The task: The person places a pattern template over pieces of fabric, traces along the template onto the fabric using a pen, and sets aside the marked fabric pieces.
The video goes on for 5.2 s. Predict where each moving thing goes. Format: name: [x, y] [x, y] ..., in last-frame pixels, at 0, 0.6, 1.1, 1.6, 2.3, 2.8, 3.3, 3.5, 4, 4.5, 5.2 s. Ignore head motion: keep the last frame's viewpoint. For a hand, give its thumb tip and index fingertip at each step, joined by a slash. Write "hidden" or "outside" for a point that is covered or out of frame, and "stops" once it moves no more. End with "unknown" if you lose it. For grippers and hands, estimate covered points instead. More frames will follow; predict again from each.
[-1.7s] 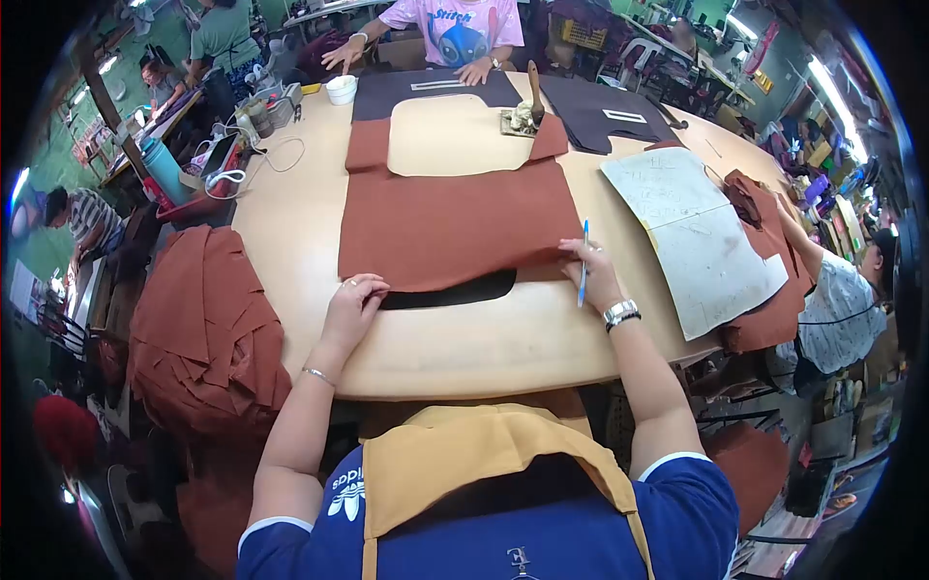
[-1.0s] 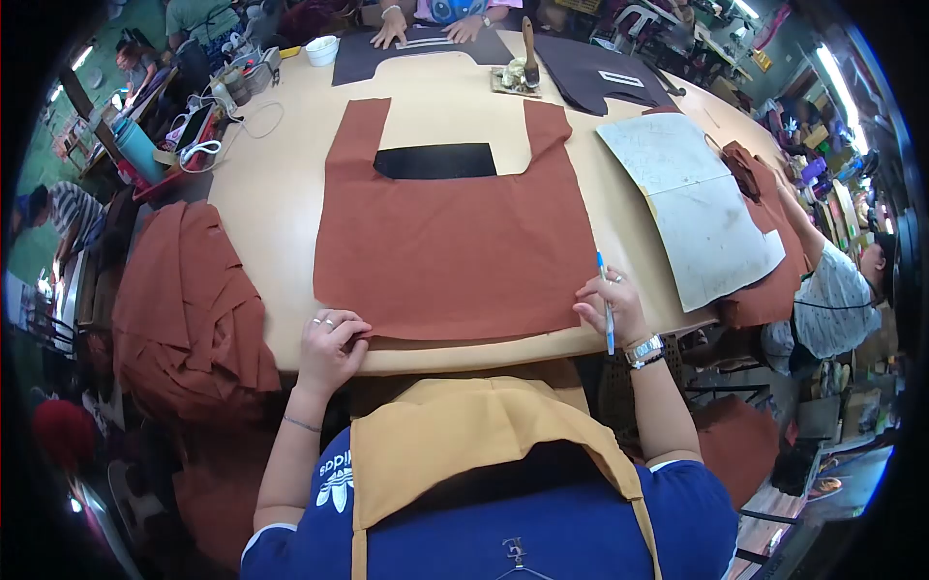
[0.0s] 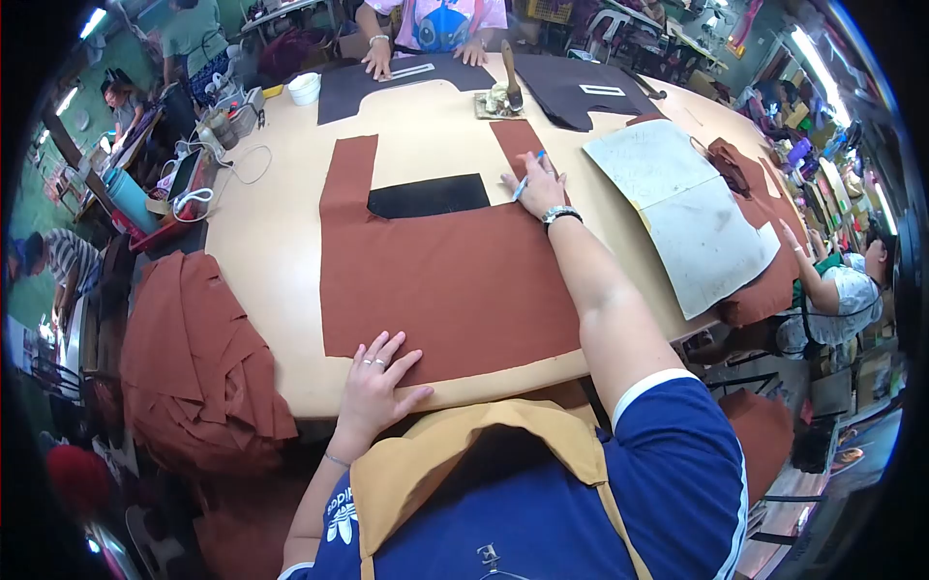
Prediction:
blue ballpoint pen: [528, 177] [719, 296] [764, 214] [743, 146] [609, 272] [604, 267] [615, 269] [614, 273] [617, 270] [618, 272] [533, 208]
pale grey pattern template: [682, 207] [684, 207] [703, 166] [496, 191] [460, 275] [460, 272] [460, 272] [457, 272] [464, 272] [463, 274] [464, 285]
rust-brown fabric piece: [447, 287] [471, 372] stops
left hand: [427, 390]/[416, 354] [429, 393]/[412, 354] [398, 371]/[380, 336] [339, 257]/[371, 240] [344, 299]/[323, 275] [342, 297]/[320, 274] [331, 295]/[321, 274] [331, 295]/[320, 273] [335, 297]/[324, 277] [342, 284]/[327, 262] [435, 241]/[432, 217]
right hand: [505, 177]/[522, 161] [711, 271]/[734, 280] [743, 176]/[746, 162] [671, 97]/[634, 71] [580, 275]/[591, 254] [576, 273]/[588, 253] [590, 272]/[595, 259] [590, 273]/[595, 259] [590, 272]/[596, 257] [596, 258]/[599, 251] [505, 211]/[503, 206]

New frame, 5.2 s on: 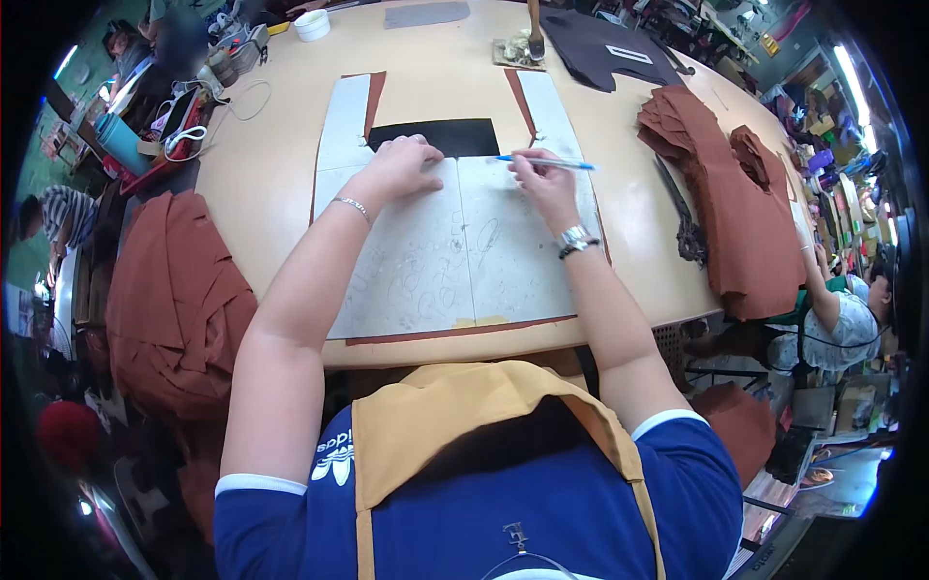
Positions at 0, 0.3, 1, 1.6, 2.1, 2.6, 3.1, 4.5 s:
blue ballpoint pen: [546, 161] [499, 153] [499, 145] [400, 128] [397, 131] [584, 134] [574, 134] [648, 230]
left hand: [436, 186]/[435, 159] [436, 187]/[435, 161] [407, 196]/[387, 169] [409, 199]/[376, 163] [411, 198]/[377, 160] [408, 197]/[381, 166] [407, 197]/[380, 166] [367, 194]/[332, 174]
right hand: [515, 160]/[513, 155] [469, 154]/[473, 155] [472, 142]/[472, 143] [374, 139]/[378, 140] [374, 141]/[378, 140] [556, 125]/[556, 127] [546, 135]/[549, 138] [607, 221]/[612, 204]

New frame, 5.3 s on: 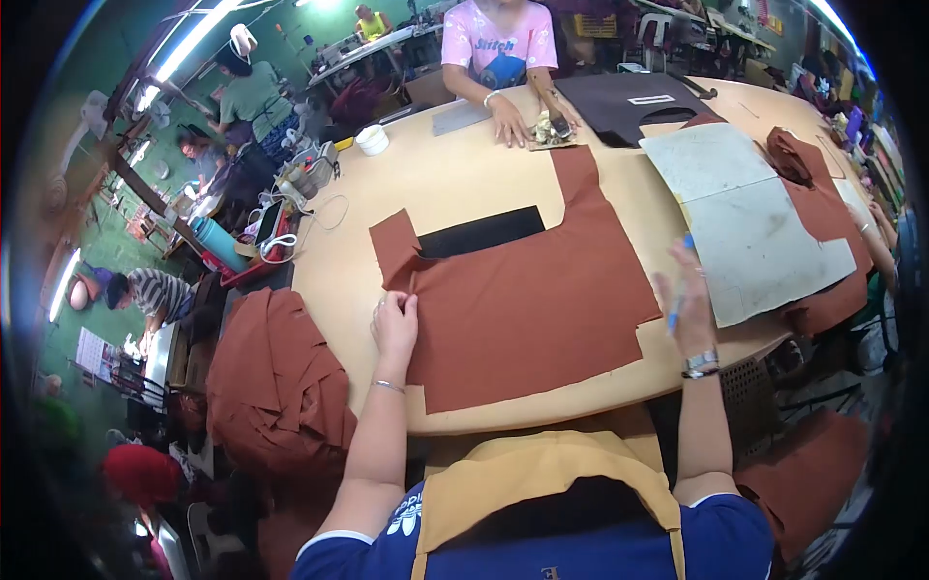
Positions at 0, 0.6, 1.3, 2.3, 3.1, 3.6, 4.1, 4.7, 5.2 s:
blue ballpoint pen: [681, 286] [638, 292] [638, 293] [637, 292] [553, 310] [573, 293] [774, 291] [673, 280] [643, 277]
rust-brown fabric piece: [523, 312] [199, 432] [212, 514] [329, 531] hidden hidden hidden hidden hidden
rust-brown fabric piece: [244, 355] [244, 355] [244, 355] [244, 355] [377, 270] [475, 296] [527, 381] [441, 94] [513, 273]
left hand: [410, 296]/[400, 296] [130, 447]/[128, 436] [138, 503]/[146, 492] [248, 455]/[231, 449] [406, 277]/[422, 256] [448, 334]/[455, 323] [307, 404]/[302, 393] [275, 113]/[280, 102] [432, 340]/[432, 336]
right hand: [668, 275]/[683, 248] [615, 290]/[619, 268] [613, 291]/[619, 269] [619, 288]/[622, 268] [522, 313]/[531, 270] [565, 282]/[544, 265] [689, 298]/[693, 280] [657, 15]/[639, 4] [631, 270]/[627, 264]

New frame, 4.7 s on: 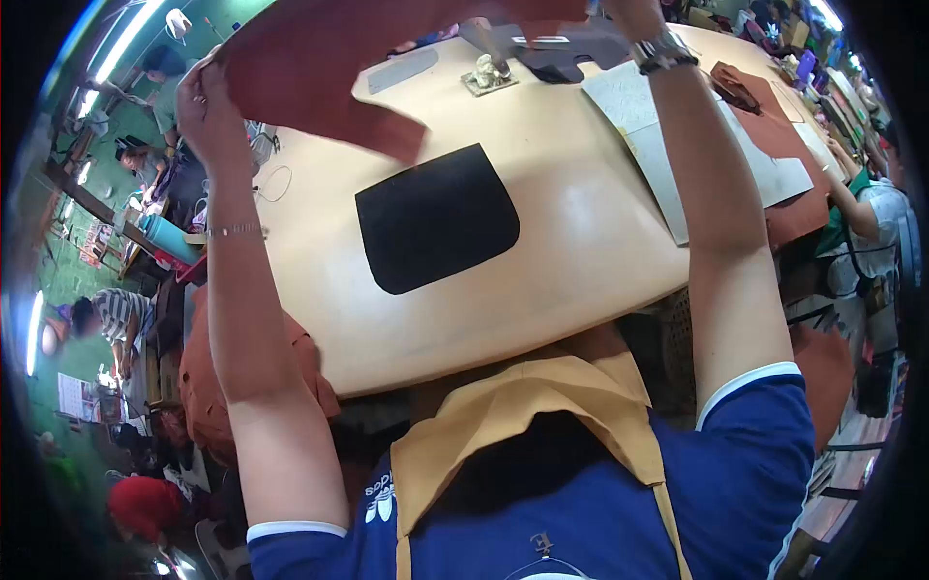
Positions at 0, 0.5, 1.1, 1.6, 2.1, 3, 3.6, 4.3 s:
blue ballpoint pen: [627, 182] [596, 195] [623, 244] [722, 229] [718, 211] [703, 155] [648, 227] [658, 224]
pale grey pattern template: [711, 145] [711, 145] [711, 145] [711, 145] [654, 119] [467, 205] [496, 241] [501, 244]
rust-brown fabric piece: [377, 36] [465, 208] [481, 233] [506, 337] stops
left hand: [217, 71]/[221, 62] [392, 285]/[392, 281] [405, 330]/[401, 327] [416, 355]/[399, 334] [412, 354]/[399, 332] [375, 253]/[373, 239] [387, 280]/[368, 264] [376, 279]/[365, 267]
right hand: outside [583, 190]/[578, 184] [610, 240]/[606, 234] [698, 208]/[723, 197] [733, 149]/[739, 144] [642, 130]/[631, 102] [617, 229]/[626, 207] [634, 213]/[632, 209]

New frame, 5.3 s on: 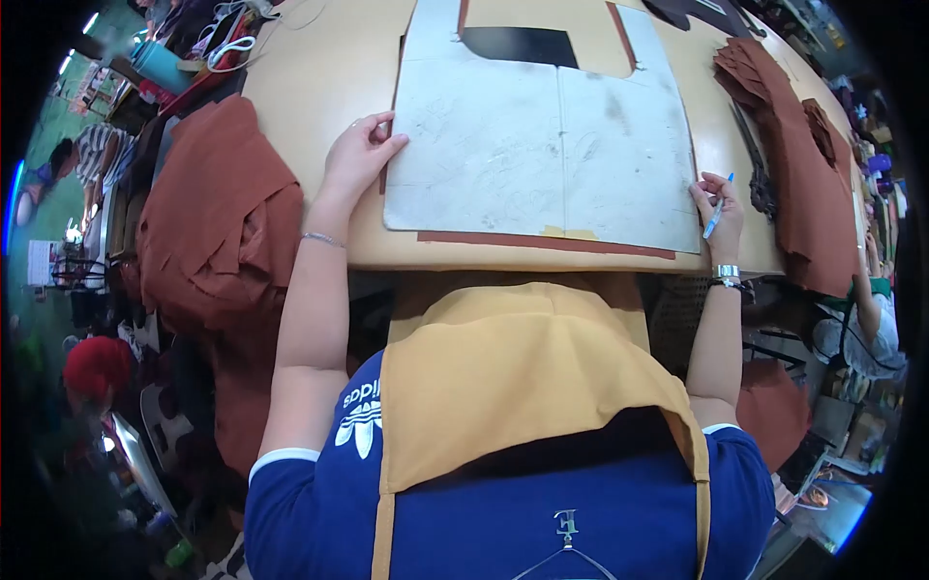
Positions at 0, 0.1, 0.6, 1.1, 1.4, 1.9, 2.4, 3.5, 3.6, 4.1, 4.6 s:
blue ballpoint pen: [718, 207] [721, 206] [677, 119] [610, 63] [599, 70] [606, 62] [502, 28] [525, 23] [570, 33] [682, 80] [678, 78]
left hand: [402, 141]/[389, 120] [404, 142]/[388, 119] [540, 97]/[537, 63] [541, 106]/[536, 67] [534, 105]/[521, 72] [519, 109]/[482, 63] stops
right hand: [692, 186]/[702, 173] [697, 183]/[705, 172] [657, 93]/[649, 83] [577, 62]/[579, 63] [570, 69]/[573, 71] [576, 56]/[575, 55] [475, 37]/[479, 38] [496, 25]/[498, 27] [538, 28]/[538, 29] [653, 72]/[653, 74] [651, 70]/[653, 75]

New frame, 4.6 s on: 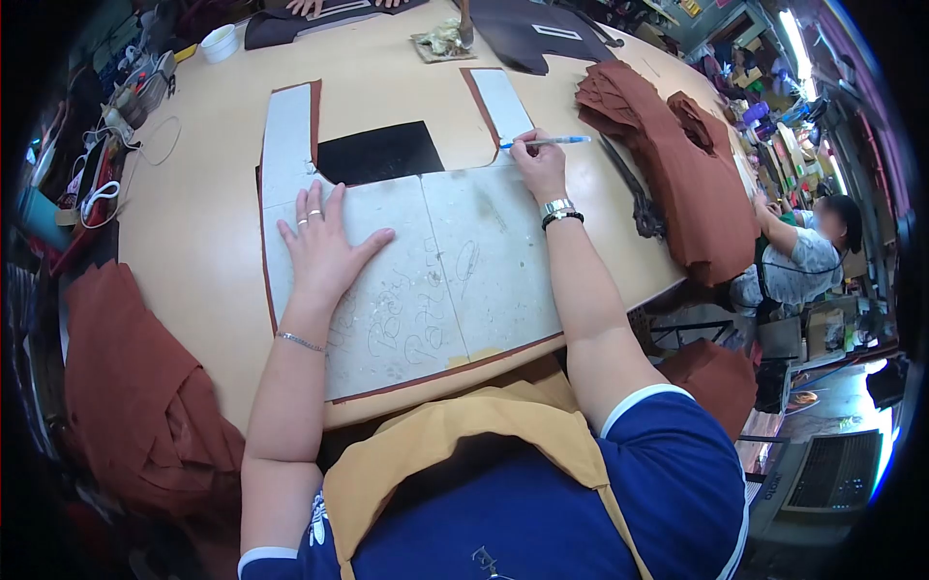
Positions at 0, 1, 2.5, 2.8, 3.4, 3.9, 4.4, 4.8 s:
blue ballpoint pen: [544, 142] [613, 219] [547, 225] [545, 225] [544, 232] [542, 237] [544, 236] [551, 233]
pale grey pattern template: [438, 258] [448, 282] [629, 145] stops
rust-brown fabric piece: [450, 370] [450, 370] [143, 490] [228, 571] [278, 550] [278, 550] hidden hidden
rust-brown fabric piece: [128, 348] [128, 348] [128, 348] [128, 348] [128, 348] [111, 323] [179, 109] [338, 186]
left hand: [386, 236]/[334, 188] [365, 264]/[302, 214] unknown
right hand: [515, 142]/[517, 145] [587, 208]/[590, 196] [521, 220]/[520, 199] [519, 221]/[519, 201] [521, 224]/[521, 203] [522, 228]/[524, 208] [524, 226]/[528, 207] [530, 220]/[536, 204]

